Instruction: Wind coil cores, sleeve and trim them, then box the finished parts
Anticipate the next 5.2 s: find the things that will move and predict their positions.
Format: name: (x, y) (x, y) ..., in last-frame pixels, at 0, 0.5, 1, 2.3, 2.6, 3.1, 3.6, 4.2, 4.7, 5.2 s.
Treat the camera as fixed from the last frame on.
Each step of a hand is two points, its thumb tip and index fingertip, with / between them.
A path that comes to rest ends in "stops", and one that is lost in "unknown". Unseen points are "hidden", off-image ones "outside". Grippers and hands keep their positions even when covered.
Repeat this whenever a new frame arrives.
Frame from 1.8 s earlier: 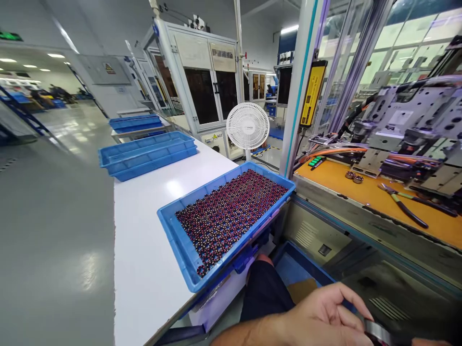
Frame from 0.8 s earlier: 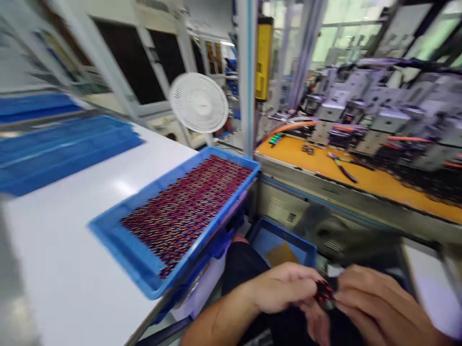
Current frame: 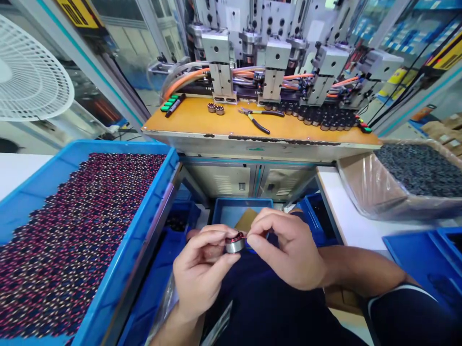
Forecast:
red wire-wound coil core: (235, 242) (237, 240) (245, 226) (245, 239) (236, 240) (217, 235) (211, 227) (220, 224) stops
cutting pliers with green and black handles: (256, 117) (256, 117) (256, 117) (256, 117) (256, 117) (252, 115) (272, 152) (259, 247) (258, 247) (258, 241)
left hand: (238, 253)/(223, 242) (239, 254)/(229, 244) (242, 246)/(233, 226) (242, 247)/(249, 237) (234, 254)/(242, 246) (217, 248)/(221, 243) (211, 236)/(212, 228) (221, 235)/(222, 228) (220, 234)/(221, 228) (221, 236)/(223, 232)
right hand: (250, 237)/(252, 246) (242, 256)/(239, 251) (253, 230)/(250, 225) (263, 242)/(257, 240) (248, 241)/(256, 255) (246, 125)/(255, 114) (280, 170)/(268, 151) (270, 273)/(243, 234) (271, 272)/(239, 239) (266, 269)/(246, 242)

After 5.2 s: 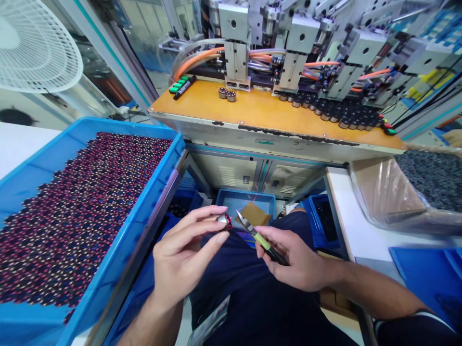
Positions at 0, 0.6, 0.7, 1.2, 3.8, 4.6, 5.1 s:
copper wire-wound coil core: (231, 95) (231, 95) (231, 95) (231, 95) (231, 95) (230, 96) (176, 81)
cutting pliers with green and black handles: (261, 240) (268, 253) (267, 253) (264, 252) (261, 102) (262, 105) (259, 107)
left hand: (224, 232)/(227, 229) (223, 242)/(201, 239) (223, 243)/(203, 240) (221, 243)/(201, 241) (6, 280)/(18, 267) (238, 96)/(236, 91) (191, 75)/(184, 69)
right hand: (267, 271)/(249, 240) (281, 287)/(254, 240) (280, 287)/(252, 239) (279, 286)/(246, 238) (262, 111)/(268, 112) (260, 110)/(267, 104) (256, 112)/(260, 107)

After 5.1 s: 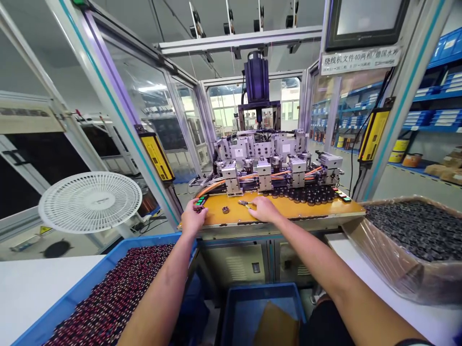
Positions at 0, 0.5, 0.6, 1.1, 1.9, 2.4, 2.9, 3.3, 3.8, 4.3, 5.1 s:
copper wire-wound coil core: (198, 207) (210, 279) (216, 299) (242, 327) (239, 330) (246, 335) (252, 343) outside outside outside outside
left hand: (207, 202)/(203, 199) (216, 284)/(197, 257) (220, 307)/(199, 275) (249, 336)/(228, 291) (242, 343)/(219, 305) outside/(243, 326) outside/(253, 330) outside/(256, 333) outside/(259, 339) outside outside
right hand: (248, 210)/(251, 204) (243, 216)/(240, 204) (242, 247)/(229, 236) outside (253, 327)/(262, 335) (255, 324)/(263, 329) (259, 318)/(269, 325) (269, 327)/(276, 331) (249, 335)/(255, 341) (263, 343)/outside outside

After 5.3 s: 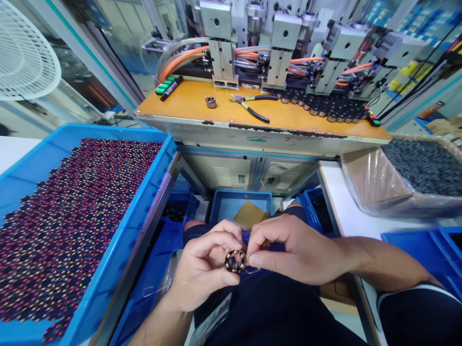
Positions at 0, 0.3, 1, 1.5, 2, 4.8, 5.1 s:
copper wire-wound coil core: (235, 260) (228, 263) (231, 261) (239, 250) (240, 248) (239, 238) (224, 252)
left hand: (242, 286)/(242, 251) (228, 291)/(238, 255) (234, 286)/(241, 253) (239, 263)/(241, 242) (230, 286)/(218, 268) (234, 275)/(243, 232) (230, 281)/(209, 255)
right hand: (249, 266)/(253, 272) (264, 256)/(256, 252) (249, 263)/(245, 261) (251, 255)/(250, 254) (254, 246)/(253, 248) unknown

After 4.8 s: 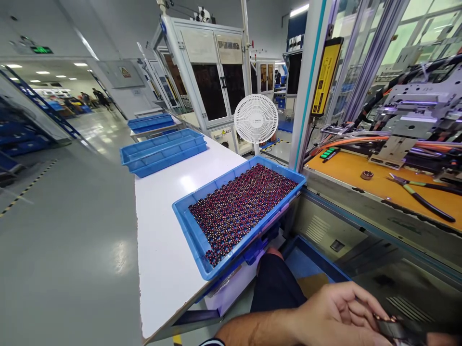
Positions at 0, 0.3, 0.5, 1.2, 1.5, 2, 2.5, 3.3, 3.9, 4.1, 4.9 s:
copper wire-wound coil core: (390, 328) (392, 329) (381, 308) (406, 315) (402, 311) (401, 318) (385, 306) (379, 303) (360, 283) (359, 284) (371, 292)
cutting pliers with green and black handles: (417, 191) (417, 191) (417, 191) (417, 191) (417, 191) (417, 191) (417, 191) (417, 191) (421, 195) (438, 212) outside
left hand: outside/(385, 324) outside/(365, 315) (382, 322)/(376, 303) (361, 272)/(362, 273) (380, 327)/(388, 298) (388, 332)/(410, 315) (378, 316)/(396, 309) (366, 313)/(391, 318) (355, 291)/(365, 288) (352, 293)/(366, 291) (361, 300)/(379, 297)

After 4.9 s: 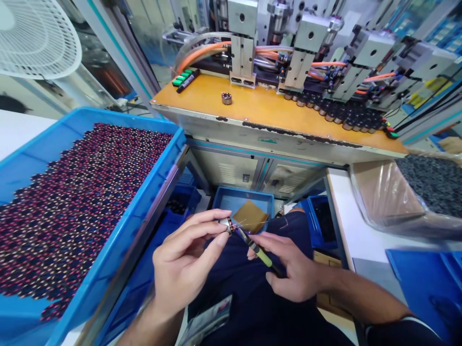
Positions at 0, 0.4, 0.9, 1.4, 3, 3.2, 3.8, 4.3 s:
copper wire-wound coil core: (227, 225) (227, 227) (229, 227) (230, 231) (225, 233) (227, 232) (71, 300) (0, 322)
cutting pliers with green and black handles: (261, 254) (261, 253) (262, 248) (272, 255) (265, 237) (278, 153) hidden hidden
left hand: (223, 236)/(228, 229) (223, 237)/(228, 232) (224, 237)/(230, 231) (226, 245)/(206, 237) (224, 245)/(210, 231) (222, 241)/(224, 224) (83, 301)/(95, 275) (5, 327)/(19, 315)
right hand: (270, 274)/(248, 237) (267, 269)/(246, 238) (266, 264)/(245, 235) (283, 285)/(254, 243) (273, 260)/(251, 241) (279, 171)/(267, 139) unknown

